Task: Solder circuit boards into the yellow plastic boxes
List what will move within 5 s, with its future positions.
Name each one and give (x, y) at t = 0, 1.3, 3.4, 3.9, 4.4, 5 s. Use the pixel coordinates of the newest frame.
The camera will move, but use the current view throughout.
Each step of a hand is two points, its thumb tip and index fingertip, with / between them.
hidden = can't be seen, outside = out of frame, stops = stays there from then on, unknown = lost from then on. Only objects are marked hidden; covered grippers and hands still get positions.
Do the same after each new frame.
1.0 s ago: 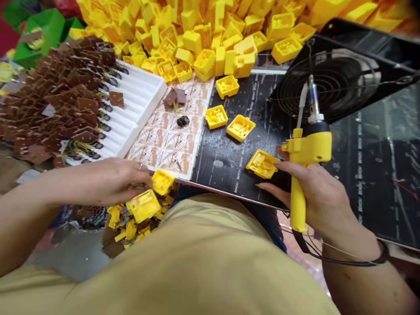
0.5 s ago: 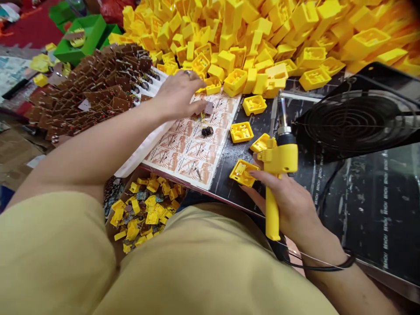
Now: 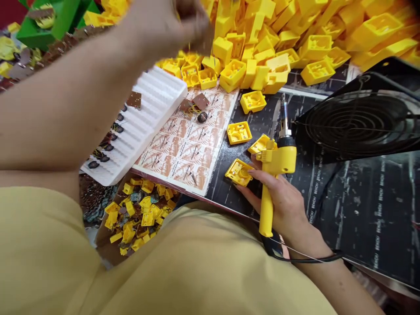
yellow soldering gun: (272, 171) (280, 188) (331, 287) (355, 270) (350, 252) (351, 255)
yellow plastic box: (240, 172) (245, 191) (246, 186) stops
wired circuit board: (202, 40) hidden (221, 191) stops
left hand: (212, 44)/(209, 51) (210, 168)/(213, 165) (229, 178)/(227, 182) (229, 179)/(226, 182) (227, 163)/(231, 166) (232, 173)/(234, 175)
right hand: (240, 185)/(248, 174) (248, 203)/(253, 190) (297, 262)/(305, 268) (330, 269)/(344, 262) (322, 245)/(369, 232) (335, 252)/(367, 233)

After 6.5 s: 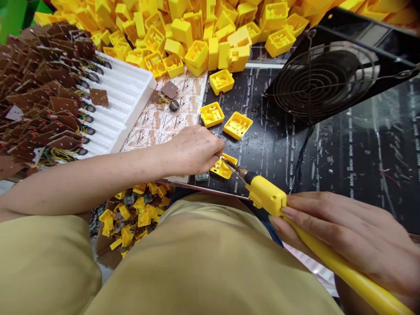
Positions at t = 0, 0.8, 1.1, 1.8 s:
yellow soldering gun: (292, 223) (312, 207) (339, 170) (273, 111)
yellow plastic box: (238, 125) (238, 125) (238, 125) (245, 137)
left hand: (213, 153)/(208, 158) (212, 152)/(208, 158) (214, 153)/(211, 156) (208, 116)/(220, 107)
right hand: (276, 218)/(281, 223) (301, 229)/(328, 196) (297, 191)/(334, 147) (239, 151)/(249, 126)

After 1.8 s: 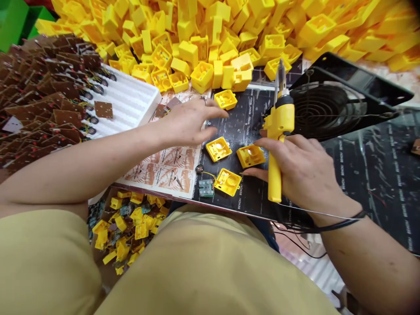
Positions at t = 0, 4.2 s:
yellow soldering gun: (278, 136) (317, 236)
yellow plastic box: (250, 156) (269, 160)
left hand: (214, 134)/(224, 125) (227, 158)/(223, 161)
right hand: (244, 170)/(255, 146) (283, 213)/(297, 221)

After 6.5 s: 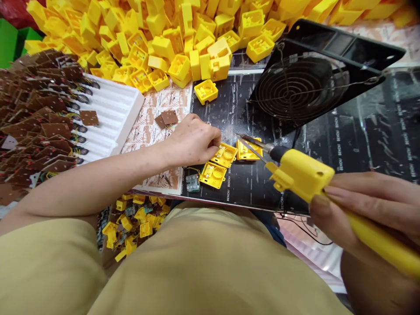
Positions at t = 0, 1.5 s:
yellow soldering gun: (325, 194) (269, 142)
left hand: (211, 147)/(210, 152) (169, 123)/(180, 116)
right hand: (288, 200)/(293, 196) (252, 164)/(254, 155)

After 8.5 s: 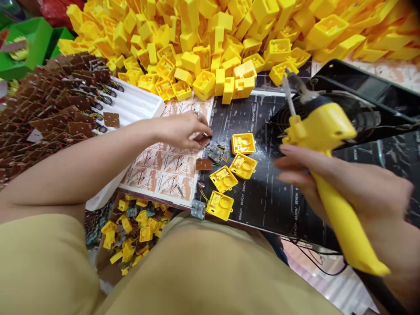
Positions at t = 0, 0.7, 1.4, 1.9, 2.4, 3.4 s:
yellow soldering gun: hidden (282, 129) (276, 135) (296, 170) (320, 213) (329, 212)
yellow plastic box: (243, 143) (242, 157) stops
wired circuit board: (202, 139) (213, 137) (218, 143) hidden hidden hidden
left hand: (202, 142)/(207, 136) (219, 145)/(223, 143) (228, 147)/(228, 149) (229, 149)/(230, 151) stops

